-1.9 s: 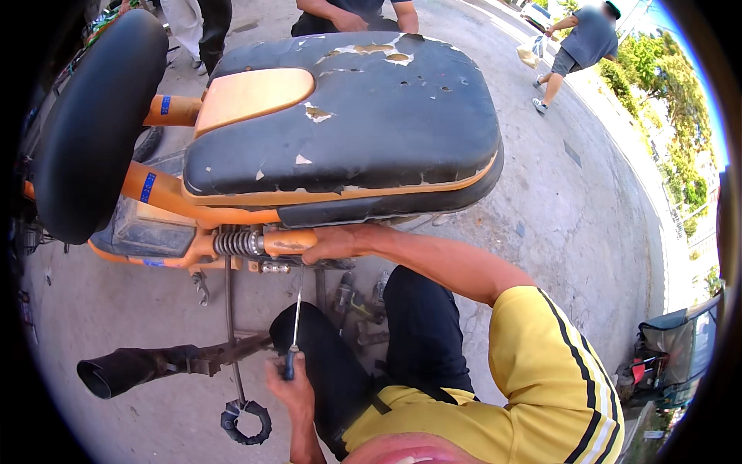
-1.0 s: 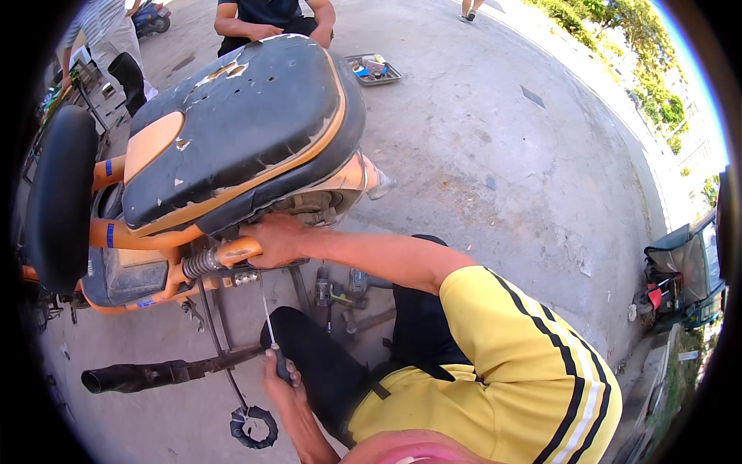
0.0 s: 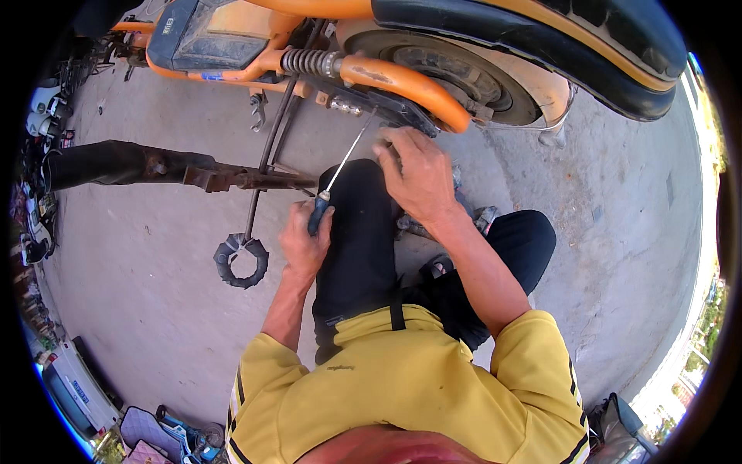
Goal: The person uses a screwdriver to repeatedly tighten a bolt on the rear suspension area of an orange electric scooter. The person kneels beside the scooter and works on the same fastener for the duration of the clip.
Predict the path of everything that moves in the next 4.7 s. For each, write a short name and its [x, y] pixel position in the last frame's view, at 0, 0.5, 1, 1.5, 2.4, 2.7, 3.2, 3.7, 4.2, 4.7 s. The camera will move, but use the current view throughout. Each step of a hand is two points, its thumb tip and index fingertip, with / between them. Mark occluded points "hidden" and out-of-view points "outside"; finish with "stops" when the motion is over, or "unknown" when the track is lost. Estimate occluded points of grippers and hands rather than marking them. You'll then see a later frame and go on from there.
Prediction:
blue-handled screwdriver: [333, 183] [335, 177] [332, 179] [335, 176] [319, 179] [309, 177] [306, 182] [304, 196] [314, 199] [331, 197]
left hand: [328, 209]/[313, 203] [319, 199]/[317, 209] [328, 201]/[311, 203] [315, 188]/[319, 195] [314, 213]/[303, 202] [303, 207]/[295, 196] [312, 207]/[303, 209] [312, 221]/[305, 229] [313, 232]/[302, 227] [329, 220]/[319, 213]
right hand: [379, 149]/[384, 133] [404, 90]/[413, 66] [400, 94]/[412, 71] [406, 95]/[413, 60] [393, 166]/[418, 125] [386, 167]/[416, 122] [383, 167]/[416, 121] [380, 169]/[405, 119] [394, 117]/[419, 70] [394, 107]/[429, 64]

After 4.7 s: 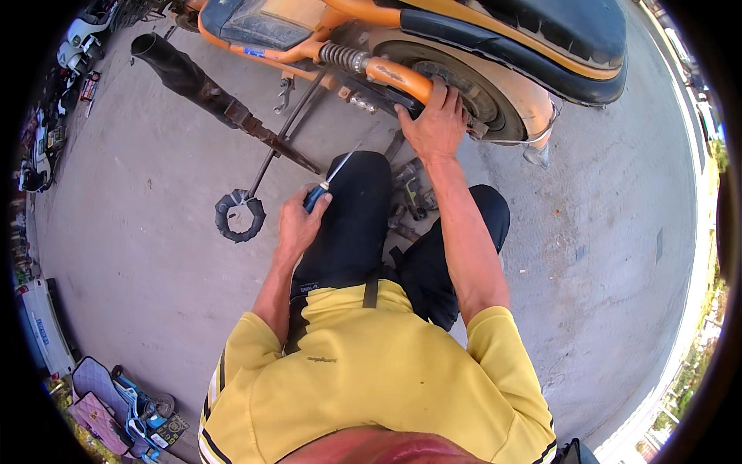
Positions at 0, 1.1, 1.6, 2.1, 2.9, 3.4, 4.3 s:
blue-handled screwdriver: [333, 175] [350, 156] [352, 152] [349, 153] [346, 154] stops
left hand: [327, 194]/[319, 188] [343, 180]/[337, 167] [344, 176]/[340, 163] [340, 177]/[334, 164] [335, 175]/[329, 162] stops
right hand: [403, 107]/[437, 76] [421, 104]/[459, 77] [419, 103]/[459, 77] [416, 106]/[456, 82] [413, 108]/[451, 82] [411, 109]/[447, 83] [407, 109]/[440, 84]

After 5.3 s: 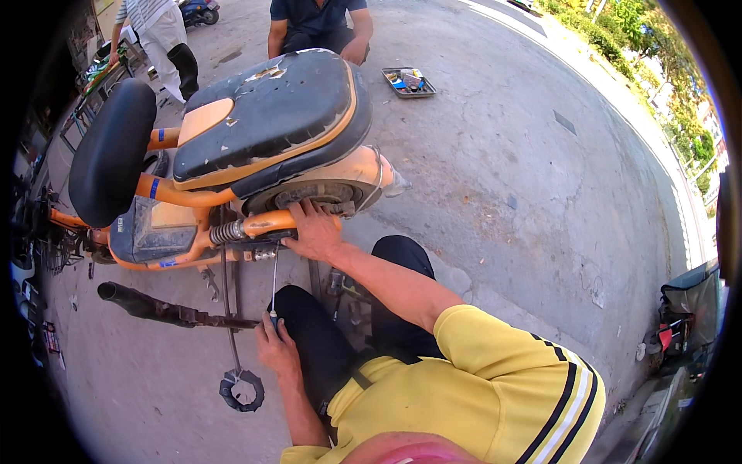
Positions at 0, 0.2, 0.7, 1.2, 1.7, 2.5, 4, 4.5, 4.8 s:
blue-handled screwdriver: [274, 299] [275, 298] [275, 301] [274, 302] [274, 301] [279, 306] [286, 307] [288, 306] [280, 307]
left hand: [280, 321]/[265, 313] [282, 323]/[268, 315] [281, 322]/[270, 315] [278, 322]/[268, 315] [280, 322]/[267, 316] [283, 324]/[274, 324] [270, 249]/[267, 240] [277, 244]/[274, 229] [274, 242]/[273, 229]
right hand: [288, 242]/[292, 210] [286, 243]/[291, 211] [285, 236]/[293, 212] [284, 234]/[292, 211] [285, 234]/[292, 212] [290, 234]/[297, 212] [297, 322]/[279, 319] [285, 322]/[286, 314] [290, 319]/[275, 310]

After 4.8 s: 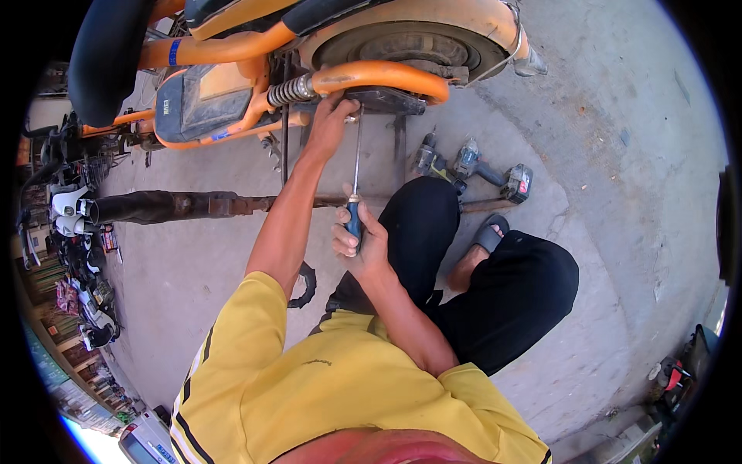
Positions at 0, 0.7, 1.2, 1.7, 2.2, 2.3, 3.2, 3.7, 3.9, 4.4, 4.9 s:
blue-handled screwdriver: [355, 187] [351, 188] [351, 189] [351, 189] [350, 187] [350, 187] [346, 186] [348, 187] [348, 186] [336, 185] [331, 188]
left hand: [356, 105]/[356, 89] [350, 100]/[353, 86] [355, 107]/[353, 88] [352, 108]/[354, 93] [351, 108]/[353, 90] [351, 108]/[353, 91] [334, 214]/[325, 193] [343, 229]/[338, 220] [341, 227]/[337, 220] [329, 222]/[326, 220] [324, 221]/[321, 220]
right hand: [366, 204]/[347, 190] [354, 205]/[344, 188] [356, 205]/[343, 190] [356, 206]/[341, 191] [360, 204]/[338, 194] [360, 203]/[337, 194] [337, 196]/[334, 181] [385, 132]/[402, 96] [388, 136]/[404, 93] [440, 112]/[457, 66] unknown

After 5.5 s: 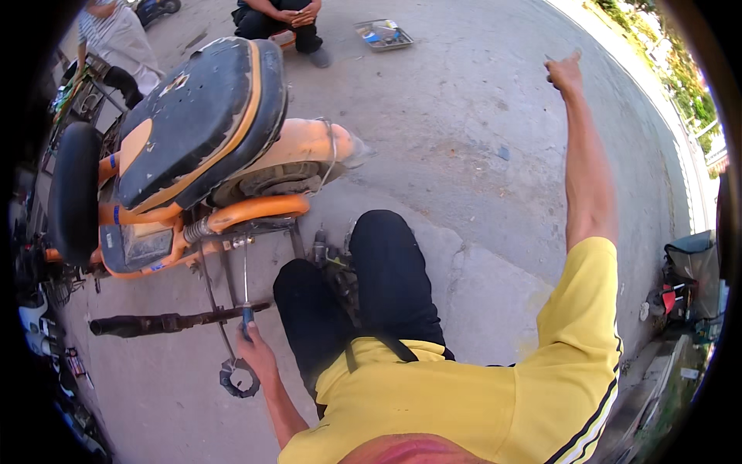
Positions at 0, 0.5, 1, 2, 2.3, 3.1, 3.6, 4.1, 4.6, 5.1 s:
blue-handled screwdriver: [246, 296] [247, 297] [247, 294] [241, 296] [242, 296] [260, 291] stops
left hand: [251, 322]/[249, 322] [251, 322]/[250, 323] [251, 322]/[249, 323] [244, 325]/[239, 324] [248, 325]/[242, 324] [269, 321]/[257, 322] [275, 309]/[264, 311] [272, 312]/[265, 315] [270, 307]/[268, 308] [272, 307]/[261, 307]
right hand: [549, 62]/[581, 54] [570, 72]/[597, 68] [558, 76]/[587, 71] [630, 64]/[617, 39] [553, 51]/[519, 43] [258, 226]/[255, 201] [260, 231]/[254, 203] [266, 232]/[263, 211] [262, 227]/[260, 206] [266, 222]/[267, 206]

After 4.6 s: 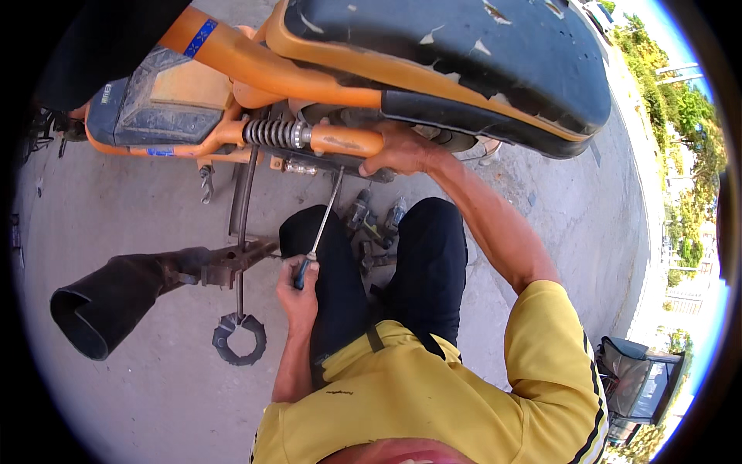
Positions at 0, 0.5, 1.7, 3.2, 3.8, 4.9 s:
blue-handled screwdriver: [317, 242] [317, 245] [311, 246] [290, 244] [306, 246] [307, 242]
left hand: [314, 264]/[307, 263] [318, 266]/[304, 260] [307, 280]/[299, 276] [290, 274]/[280, 272] [314, 273]/[301, 269] [305, 274]/[298, 270]
right hand: [365, 173]/[360, 143] [376, 170]/[375, 149] [374, 193]/[388, 163] [348, 207]/[370, 167] [361, 197]/[376, 167] [367, 174]/[394, 137]

